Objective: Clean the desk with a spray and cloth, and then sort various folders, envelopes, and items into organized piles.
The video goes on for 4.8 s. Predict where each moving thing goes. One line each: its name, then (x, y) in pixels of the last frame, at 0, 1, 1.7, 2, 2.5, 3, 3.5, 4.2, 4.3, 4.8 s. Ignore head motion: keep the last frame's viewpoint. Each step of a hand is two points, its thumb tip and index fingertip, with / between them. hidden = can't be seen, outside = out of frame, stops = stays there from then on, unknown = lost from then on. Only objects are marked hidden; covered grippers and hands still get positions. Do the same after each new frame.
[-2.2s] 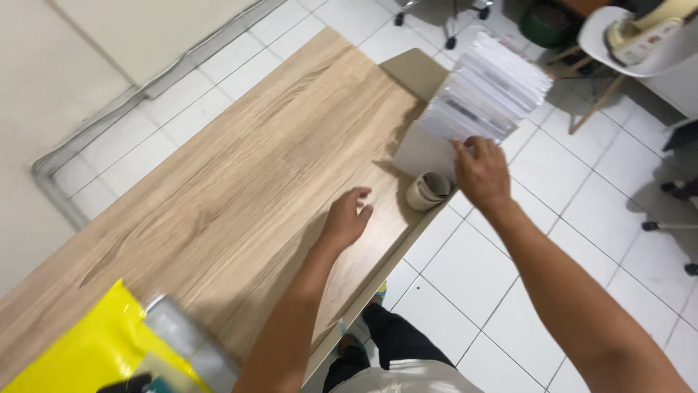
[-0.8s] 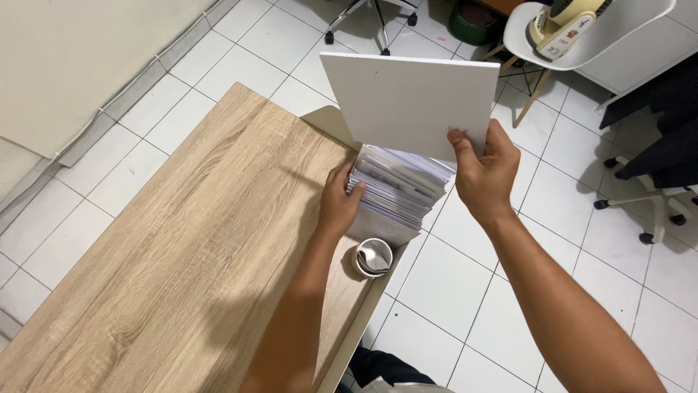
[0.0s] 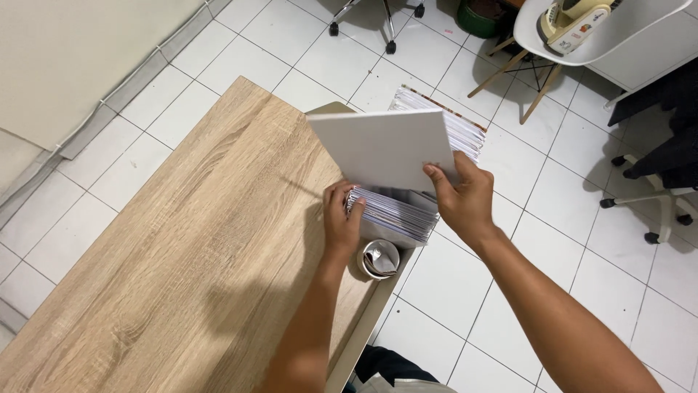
red and white packets: hidden hidden hidden hidden outside outside outside outside outside (331, 285)
left hand: (362, 200)/(358, 189) (352, 226)/(340, 194) (366, 233)/(342, 188) (335, 248)/(321, 210) outside outside outside outside outside outside
right hand: (429, 168)/(431, 167) (399, 247)/(417, 196) (402, 245)/(405, 209) (367, 252)/(362, 220) outside outside outside outside outside (335, 284)/(342, 256)

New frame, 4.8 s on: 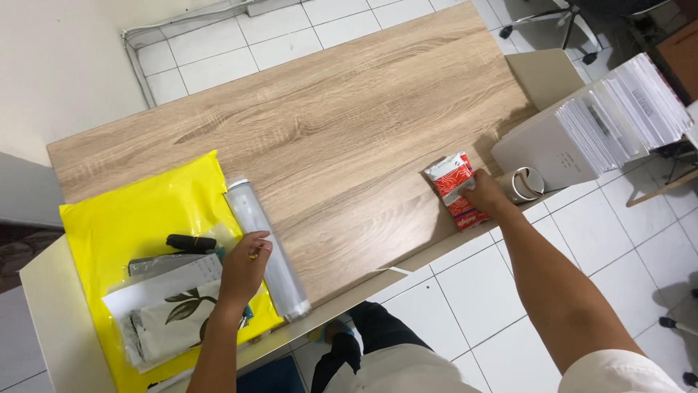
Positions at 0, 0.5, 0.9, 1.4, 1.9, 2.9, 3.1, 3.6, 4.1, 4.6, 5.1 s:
red and white packets: (457, 190) (455, 175) (465, 164) (471, 179) (471, 179) (471, 179) (471, 179) (457, 194) (399, 179) (357, 207) (415, 199)
stack of leaf-print pouch, paper and plastic sleeves: (169, 311) (169, 311) (169, 311) (165, 317) (171, 315) (296, 204) (343, 184) (360, 198) (353, 200) (361, 181) (410, 172)
left hand: (269, 245)/(269, 235) (268, 244)/(267, 236) (222, 264)/(218, 255) (169, 339)/(126, 337) (175, 342)/(125, 348) (291, 228)/(285, 215) (336, 208)/(328, 196) (349, 214)/(339, 205) (326, 197)/(339, 200) (351, 203)/(342, 202) (412, 202)/(409, 201)
right hand: (459, 191)/(474, 176) (455, 195)/(463, 182) (444, 191)/(459, 167) (225, 298)/(213, 286) (206, 286)/(227, 246) (339, 220)/(339, 199) (431, 180)/(431, 178) (451, 193)/(469, 173) (400, 177)/(400, 165) (391, 177)/(392, 174) (435, 181)/(439, 168)

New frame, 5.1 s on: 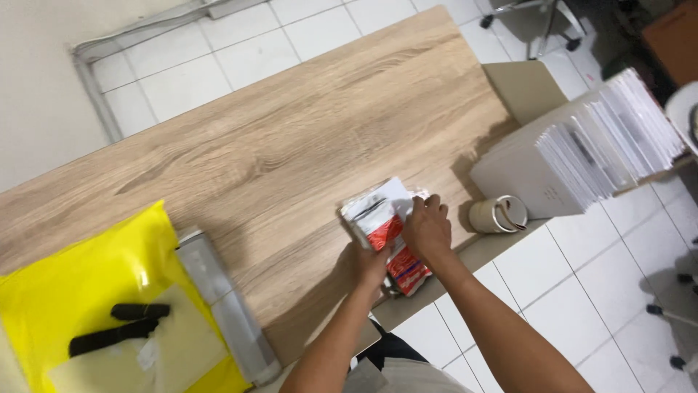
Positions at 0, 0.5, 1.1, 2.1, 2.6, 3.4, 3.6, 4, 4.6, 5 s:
red and white packets: (390, 241) (424, 218) (422, 214) (430, 227) stops
stack of leaf-print pouch, paper and plastic sleeves: (384, 213) (429, 191) (430, 191) (428, 204) stops
pair of black rolls: (122, 327) (122, 327) (122, 327) (122, 327) (109, 342) (378, 243) (382, 246) (449, 212) (452, 209) (454, 226)
left hand: (388, 244)/(385, 241) (427, 223)/(410, 238) (420, 222)/(402, 243) (255, 299)/(263, 286) outside (286, 307)/(283, 296) (319, 298)/(316, 287) (327, 292)/(322, 283) (280, 305)/(277, 295) (190, 382)/(188, 370)
right hand: (411, 221)/(416, 204) (437, 218)/(444, 206) (435, 227)/(446, 202) (285, 289)/(277, 265) (143, 344)/(127, 322) (392, 258)/(396, 239) (403, 260)/(408, 246) (462, 230)/(472, 217) (466, 221)/(472, 218) (242, 316)/(237, 311)

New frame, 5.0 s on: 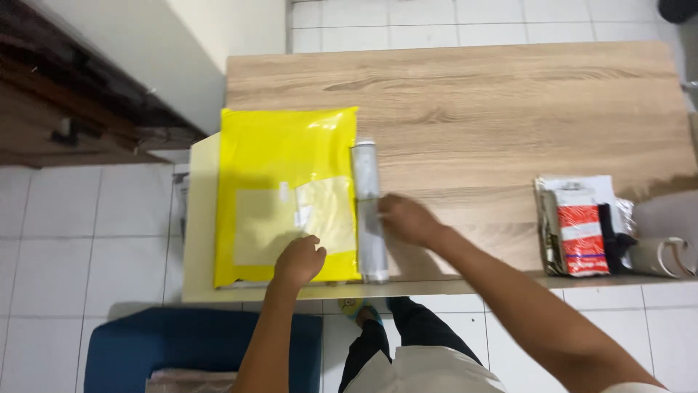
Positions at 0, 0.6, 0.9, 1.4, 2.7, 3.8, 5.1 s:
brown fabric in clear plastic bags: (191, 382) (191, 382) (191, 382) (191, 382) outside outside outside
left hand: (322, 249)/(316, 243) (283, 254)/(259, 233) (251, 309)/(236, 293) outside outside outside outside
right hand: (383, 220)/(378, 215) (342, 257)/(319, 247) (276, 274)/(260, 264) outside outside/(234, 383) outside outside

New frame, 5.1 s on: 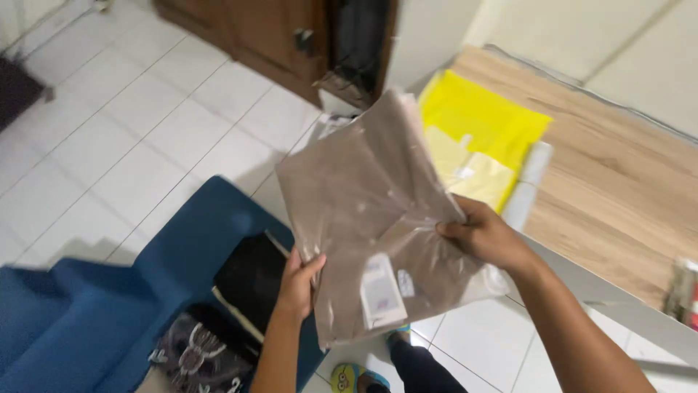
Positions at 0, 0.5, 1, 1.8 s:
brown fabric in clear plastic bags: (376, 218) (521, 106) (475, 136) (473, 115)
left hand: (322, 258)/(315, 235) (457, 111)/(457, 84) (422, 134)/(413, 117) (378, 177)/(373, 170)
right hand: (441, 229)/(430, 214) (536, 169)/(535, 166) (486, 180)/(486, 184) (435, 159)/(441, 128)

